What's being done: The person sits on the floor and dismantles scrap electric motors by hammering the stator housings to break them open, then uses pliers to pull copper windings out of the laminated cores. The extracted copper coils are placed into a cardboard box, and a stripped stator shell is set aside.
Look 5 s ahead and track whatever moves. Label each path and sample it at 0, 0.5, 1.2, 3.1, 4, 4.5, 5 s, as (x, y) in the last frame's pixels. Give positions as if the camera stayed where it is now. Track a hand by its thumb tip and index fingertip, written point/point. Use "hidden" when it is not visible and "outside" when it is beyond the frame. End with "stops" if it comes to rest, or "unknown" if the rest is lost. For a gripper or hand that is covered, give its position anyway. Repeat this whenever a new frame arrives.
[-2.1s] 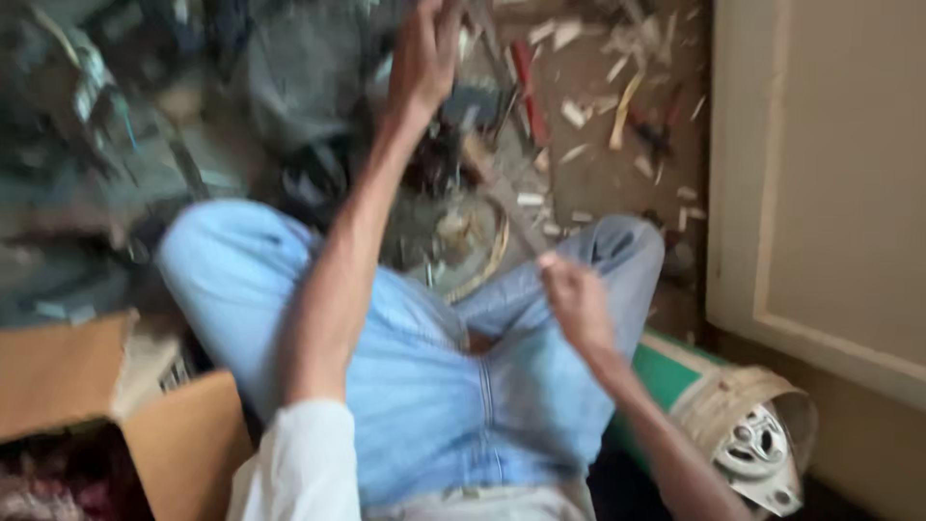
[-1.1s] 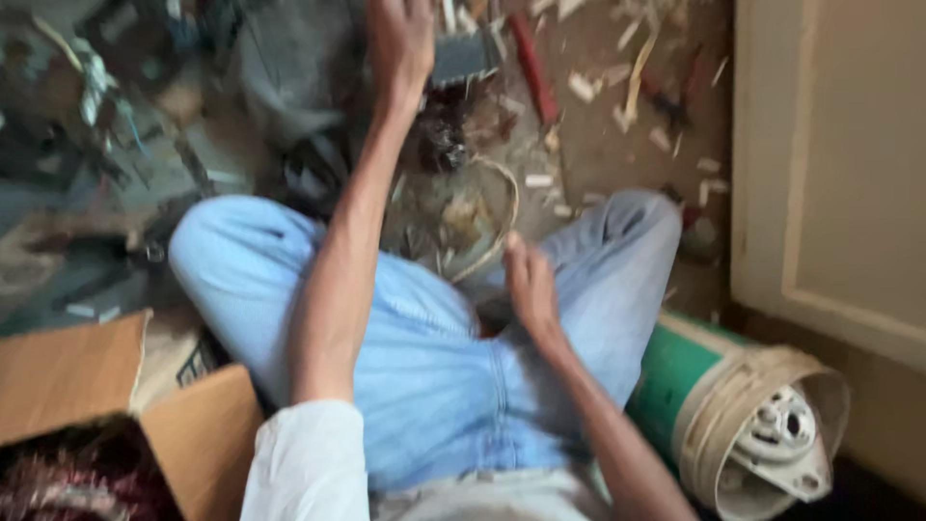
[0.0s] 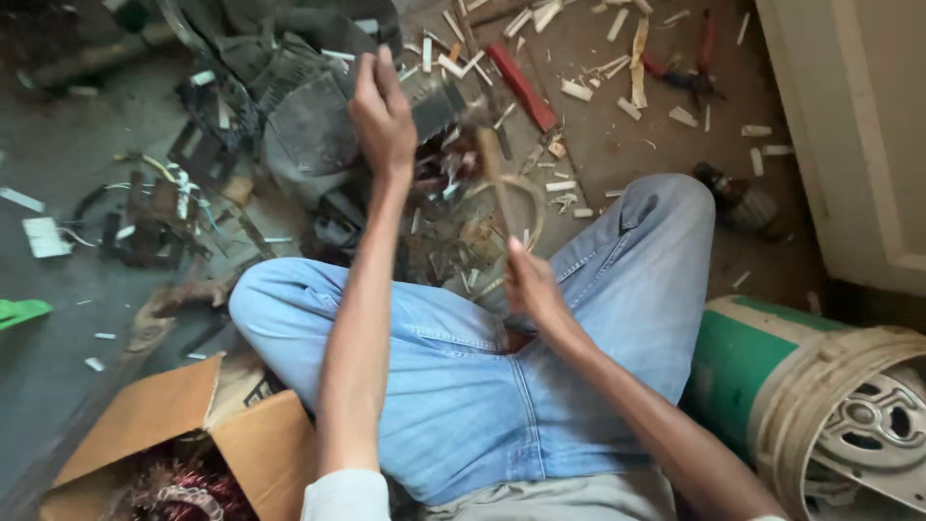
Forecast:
wooden-handled hammer: (499, 188) (472, 202) (817, 143) (717, 41) (678, 68) (632, 98) (739, 38)
motor stator with copper windings: (437, 123) (423, 134) (415, 108) hidden (445, 100) stops
left hand: (386, 58)/(393, 75) (390, 49)/(388, 95) (377, 50)/(383, 68) unknown
right hand: (521, 234)/(521, 268) (508, 243)/(511, 284) (757, 246)/(668, 243) (694, 165)/(686, 188) (678, 152)/(668, 177) (631, 194)/(630, 234) (680, 182)/(654, 204)

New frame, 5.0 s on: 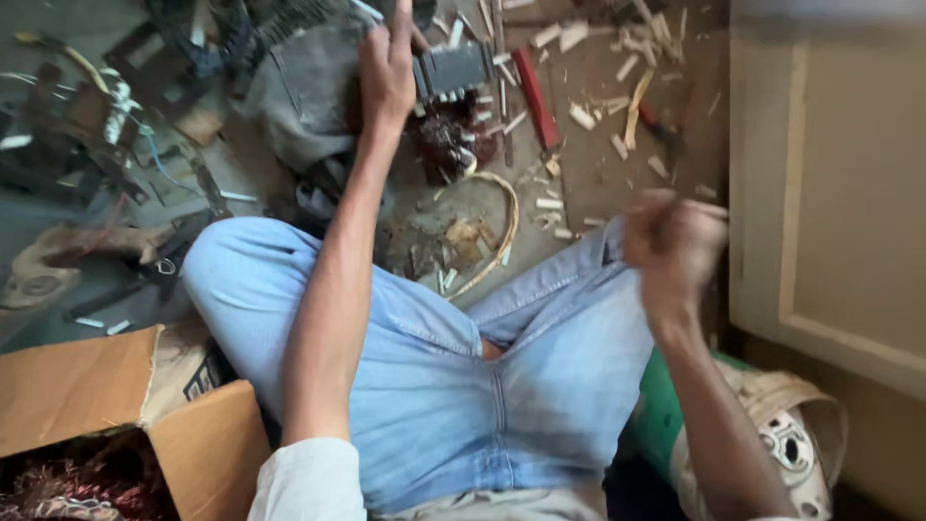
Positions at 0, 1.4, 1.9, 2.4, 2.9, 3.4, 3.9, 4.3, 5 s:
wooden-handled hammer: (745, 109) (669, 128) (549, 190) (524, 184) (539, 177) (520, 173) (540, 181) (526, 179) (535, 191)
motor stator with copper windings: (451, 87) (462, 99) (450, 105) (439, 90) (410, 78) (406, 91) (378, 109) (368, 105) (392, 155)
left hand: outside/(423, 49) (412, 18)/(422, 48) (404, 14)/(414, 51) (477, 133)/(437, 114) (439, 97)/(411, 94) (429, 116)/(407, 105) (384, 118)/(375, 109) (349, 118)/(325, 105) (400, 155)/(366, 136)
right hand: (667, 221)/(635, 237) (637, 224)/(622, 253) (561, 256)/(548, 295) (533, 235)/(518, 272) (533, 228)/(519, 267) (523, 232)/(508, 268) (522, 230)/(517, 264) (510, 234)/(512, 267) (523, 244)/(524, 275)

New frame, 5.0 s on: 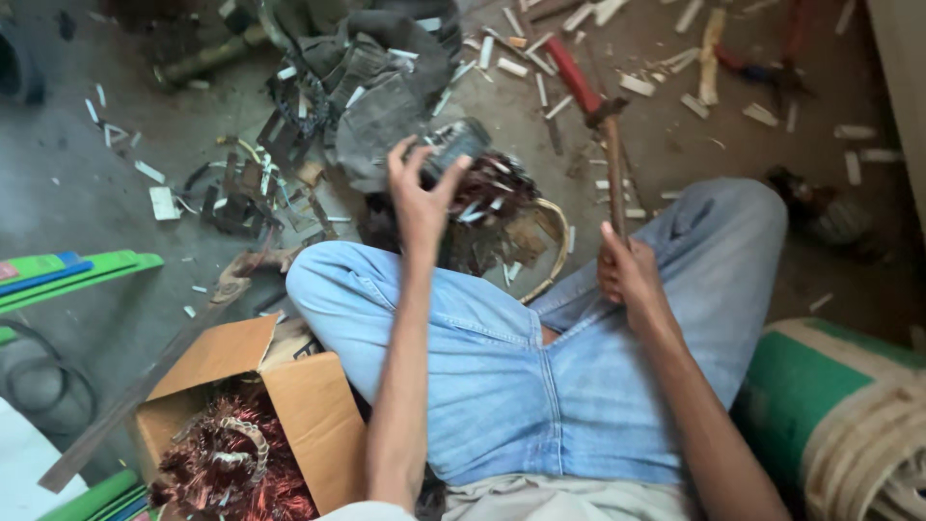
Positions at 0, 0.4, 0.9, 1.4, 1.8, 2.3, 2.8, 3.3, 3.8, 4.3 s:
wooden-handled hammer: (615, 171) (643, 189) (669, 210) (700, 224) (706, 220) (678, 213) (634, 177) (646, 147) (638, 104) (675, 132)
motor stator with copper windings: (460, 164) (477, 177) (462, 178) (465, 181) (464, 177) (459, 171) (494, 144) (506, 116) (505, 107) (509, 122)
left hand: (465, 163)/(437, 153) (498, 185)/(449, 153) (499, 191)/(392, 191) (501, 195)/(404, 203) (498, 188)/(433, 193) (481, 180)/(439, 175) (477, 102)/(458, 133) (482, 44)/(473, 84) (460, 54)/(466, 92) (473, 61)/(475, 93)
right hand: (607, 228)/(614, 262) (638, 248)/(644, 282) (653, 270)/(661, 307) (673, 286)/(683, 321) (679, 289)/(687, 319) (659, 278)/(667, 308) (629, 250)/(613, 283) (636, 226)/(605, 262) (644, 181)/(611, 229) (671, 205)/(631, 244)

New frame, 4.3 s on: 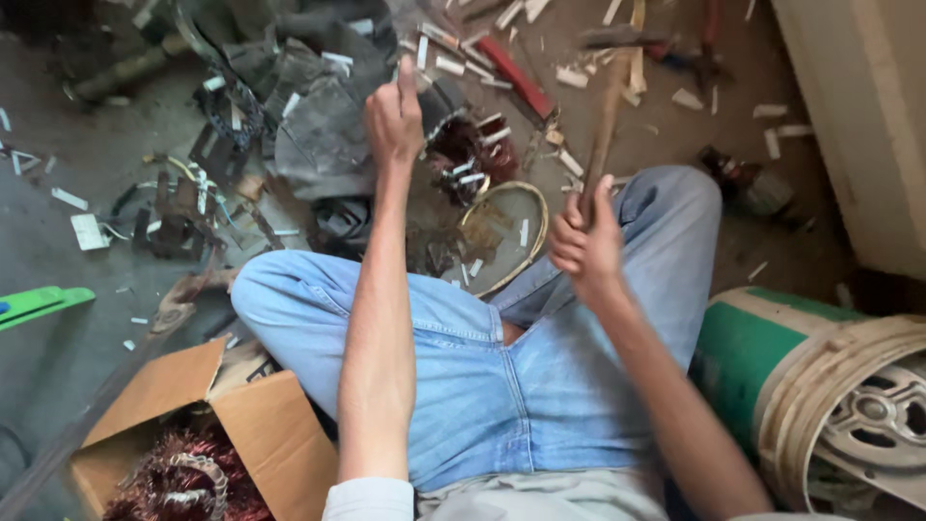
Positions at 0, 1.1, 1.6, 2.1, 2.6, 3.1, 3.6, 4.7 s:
wooden-handled hammer: (605, 123) (497, 207) (485, 211) (509, 174) (479, 225) (485, 192) (495, 129) (490, 207)
motor stator with copper windings: (449, 123) (452, 137) (440, 143) (408, 158) (421, 149) (421, 133) (408, 120) (437, 117)
left hand: (406, 64)/(412, 96) (433, 65)/(423, 102) (392, 100)/(402, 126) (368, 123)/(369, 160) (357, 123)/(387, 134) (348, 127)/(391, 141) (335, 119)/(375, 137) (362, 111)/(391, 98)
right hand: (608, 192)/(576, 233) (522, 250)/(519, 290) (512, 254)/(514, 293) (537, 234)/(523, 281) (513, 290)/(511, 332) (522, 274)/(521, 315) (517, 241)/(517, 274) (528, 267)/(532, 300)

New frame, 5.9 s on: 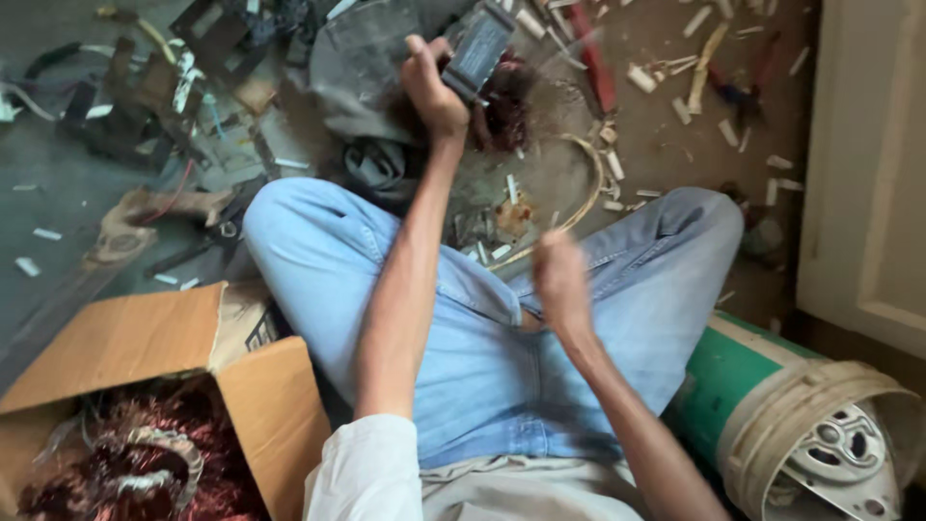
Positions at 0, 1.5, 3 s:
wooden-handled hammer: (547, 174) (549, 257) (572, 182)
left hand: (409, 35)/(444, 65) (419, 17)/(444, 57) (482, 100)/(457, 121)
right hand: (565, 243)/(556, 267) (567, 309)/(569, 319) (583, 170)/(610, 161)

